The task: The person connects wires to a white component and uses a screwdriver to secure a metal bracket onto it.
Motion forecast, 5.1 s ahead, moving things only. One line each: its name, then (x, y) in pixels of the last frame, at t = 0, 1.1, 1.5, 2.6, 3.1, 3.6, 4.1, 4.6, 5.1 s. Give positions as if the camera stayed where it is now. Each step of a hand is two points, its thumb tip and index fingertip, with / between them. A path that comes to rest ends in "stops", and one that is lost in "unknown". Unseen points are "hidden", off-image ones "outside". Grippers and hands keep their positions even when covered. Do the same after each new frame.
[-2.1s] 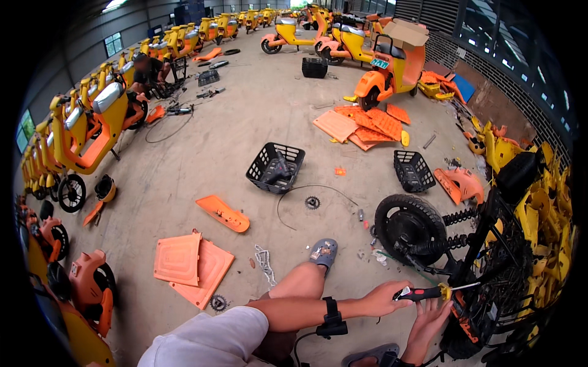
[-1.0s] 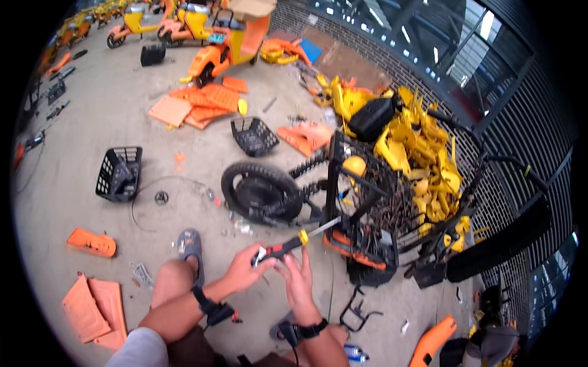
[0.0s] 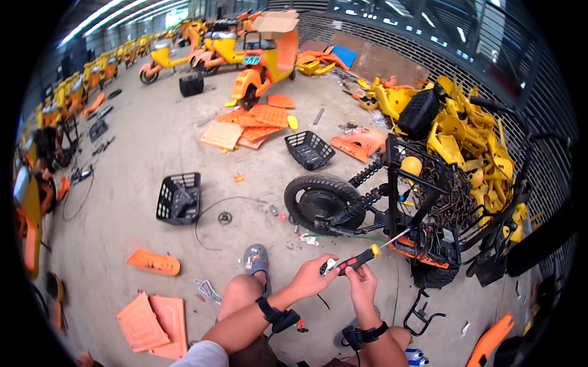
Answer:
black and red screwdriver: (365, 256) (337, 243) (336, 249) (329, 244) (338, 253) (339, 251) (340, 247) stops
yellow plastic strip: (376, 250) (343, 234) (343, 243) (337, 236) (346, 245) (347, 243) (349, 239) (345, 238) (344, 237)
white component with wires: (328, 267) (317, 260) (317, 249) (302, 253) (314, 262) (314, 261) (315, 259) (311, 259) (310, 258)
left hand: (335, 270)/(333, 256) (330, 266)/(323, 256) (318, 270)/(315, 262) (314, 261)/(310, 250) (325, 272)/(321, 264) (324, 272)/(320, 264) (327, 269)/(322, 262) (324, 267)/(318, 259) (320, 266)/(316, 260)
right hand: (343, 267)/(346, 257) (416, 297)/(383, 273) (331, 335)/(312, 328) (291, 347)/(290, 331) (329, 309)/(323, 306) (332, 311)/(326, 308) (340, 351)/(340, 294) (320, 347)/(335, 286) (325, 330)/(326, 286)

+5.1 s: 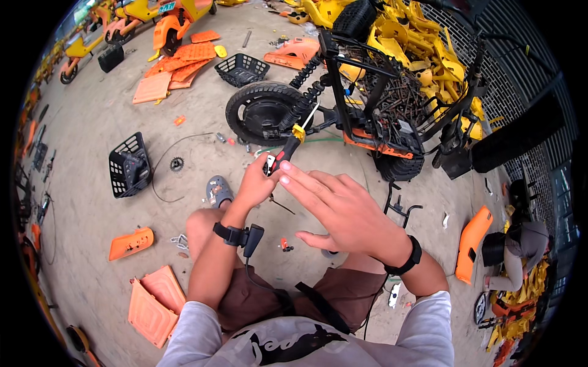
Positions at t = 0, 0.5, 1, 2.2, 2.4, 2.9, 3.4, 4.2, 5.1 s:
black and red screwdriver: (293, 143) (250, 126) (269, 130) (295, 153) (291, 143) (286, 134) (284, 135) (293, 140) (287, 136)
yellow plastic strip: (299, 133) (251, 113) (274, 118) (301, 137) (291, 129) (291, 123) (285, 124) (296, 129) (290, 125)
white component with wires: (270, 164) (238, 154) (255, 156) (276, 171) (271, 171) (268, 167) (267, 168) (272, 170) (268, 167)
left hand: (283, 170)/(276, 165) (255, 152)/(249, 152) (271, 157)/(262, 156) (293, 169)/(293, 165) (289, 170)/(287, 164) (288, 164)/(283, 160) (287, 164)/(282, 159) (292, 169)/(290, 162) (288, 165)/(279, 156)
right hand: (307, 232)/(289, 176) (341, 218)/(332, 190) (312, 216)/(305, 203) (307, 181)/(304, 180) (312, 170)/(314, 172) (321, 162)/(336, 138) (311, 165)/(333, 134) (307, 167)/(331, 135) (310, 190)/(310, 187)

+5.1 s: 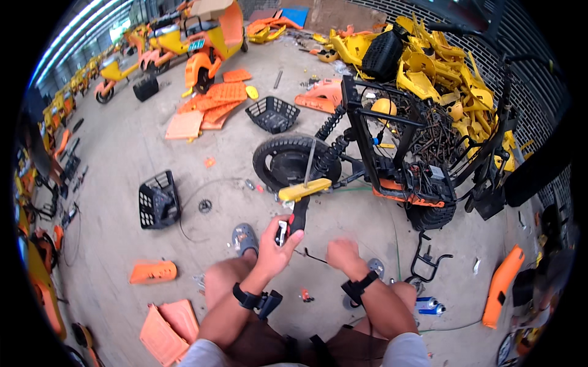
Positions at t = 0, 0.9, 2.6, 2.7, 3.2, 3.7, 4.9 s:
black and red screwdriver: (301, 202) (308, 209) (295, 198) (301, 198) (306, 203) (313, 208) (297, 198)
yellow plastic strip: (305, 190) (312, 197) (304, 188) (310, 187) (311, 190) (320, 194) (301, 185)
white component with wires: (281, 233) (286, 237) (269, 231) (275, 229) (279, 233) (285, 235) (271, 231)
left hand: (302, 232)/(294, 221) (306, 236)/(298, 227) (288, 227)/(286, 218) (292, 227)/(289, 217) (297, 230)/(294, 223) (304, 233)/(299, 225) (290, 226)/(286, 218)
right hand: (329, 249)/(330, 246) (325, 225)/(322, 199) (312, 240)/(314, 238) (325, 228)/(327, 222) (335, 228)/(357, 200) (324, 224)/(333, 191) (335, 226)/(354, 198)

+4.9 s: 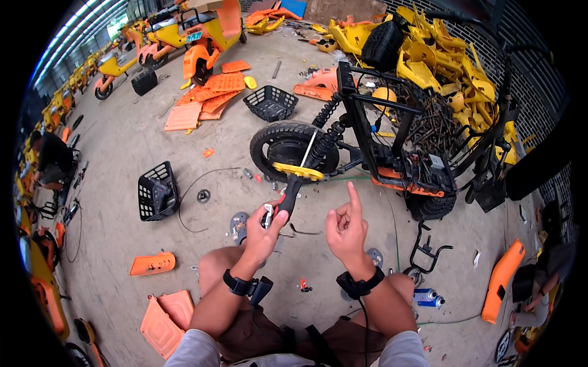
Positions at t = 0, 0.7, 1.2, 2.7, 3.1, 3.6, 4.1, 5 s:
black and red screwdriver: (294, 183) (291, 182) (298, 187) (304, 189) (310, 192) (297, 183) (295, 187) (301, 188)
yellow plastic strip: (299, 171) (299, 172) (304, 174) (310, 178) (314, 181) (301, 172) (300, 176) (307, 175)
white component with wires: (267, 217) (264, 217) (270, 219) (274, 221) (279, 224) (269, 217) (266, 221) (284, 243)
left hand: (286, 212)/(283, 204) (284, 212)/(282, 203) (288, 216)/(286, 209) (294, 217)/(288, 208) (299, 220)/(293, 210) (288, 212)/(285, 205) (287, 215)/(282, 207) (284, 208)/(296, 213)
right hand: (333, 213)/(352, 183) (324, 219)/(325, 207) (323, 226)/(338, 202) (341, 218)/(371, 193) (345, 213)/(351, 194) (341, 214)/(359, 182) (322, 238)/(323, 228) (352, 216)/(362, 203)

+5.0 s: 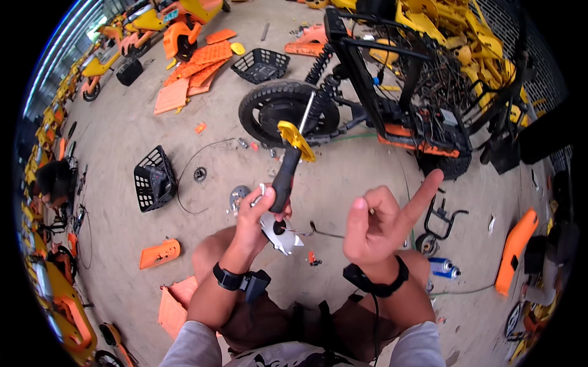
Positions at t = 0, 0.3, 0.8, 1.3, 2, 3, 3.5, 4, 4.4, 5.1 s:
black and red screwdriver: (291, 159) (304, 163) (296, 160) (300, 162) (282, 152) (288, 156) (297, 159) (299, 161) (290, 155) (277, 151)
yellow plastic strip: (297, 141) (300, 139) (312, 148) (306, 147) (282, 138) (286, 140) (315, 147) (302, 146) (304, 143) (276, 128)
white component with wires: (276, 228) (276, 228) (267, 202) (269, 199) (257, 195) (261, 194) (267, 197) (266, 200) (261, 196) (252, 190)
left hand: (271, 186)/(288, 188) (281, 195)/(294, 193) (282, 191)/(287, 184) (289, 193)/(290, 187) (274, 185)/(276, 179) (280, 189)/(278, 185) (288, 191)/(285, 185) (288, 195)/(284, 187) (282, 189)/(279, 183) (270, 183)/(268, 181)
right hand: (355, 192)/(366, 175) (315, 224)/(315, 220) (360, 194)/(370, 173) (367, 199)/(401, 166) (340, 186)/(341, 163) (348, 185)/(366, 149) (347, 192)/(384, 149) (339, 190)/(350, 153) (342, 193)/(343, 176) (327, 225)/(324, 221)

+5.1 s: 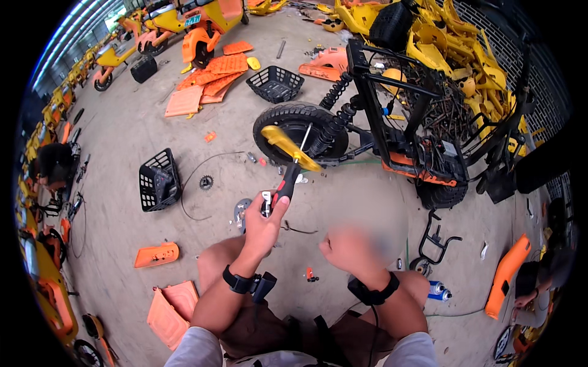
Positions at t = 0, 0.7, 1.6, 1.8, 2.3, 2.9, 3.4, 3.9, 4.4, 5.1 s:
black and red screwdriver: (293, 171) (307, 181) (307, 177) (312, 184) (330, 193) (347, 202) (399, 162) (358, 188) (307, 231) (327, 220)
yellow plastic strip: (291, 149) (307, 166) (316, 166) (326, 164) (331, 174) (335, 176) (325, 173) (267, 267) stops
white component with wires: (266, 204) (276, 210) (275, 208) (282, 212) (299, 218) (289, 216) (290, 216) (276, 234) (305, 233) (315, 227)
left hand: (285, 199)/(281, 197) (297, 207)/(293, 204) (296, 206)/(290, 203) (304, 211)/(298, 206) (316, 221)/(313, 207) (304, 219)/(300, 209) (303, 219)/(299, 210) (275, 189)/(283, 194) (289, 196)/(307, 203) (251, 200)/(261, 200)
right hand: (332, 242)/(329, 238) (333, 217)/(335, 198) (326, 230)/(329, 210) (337, 219)/(337, 211) (323, 211)/(313, 210) (359, 198)/(346, 201) (388, 182)/(381, 178) (352, 210)/(359, 195) (298, 250)/(304, 237) (311, 232)/(315, 237)

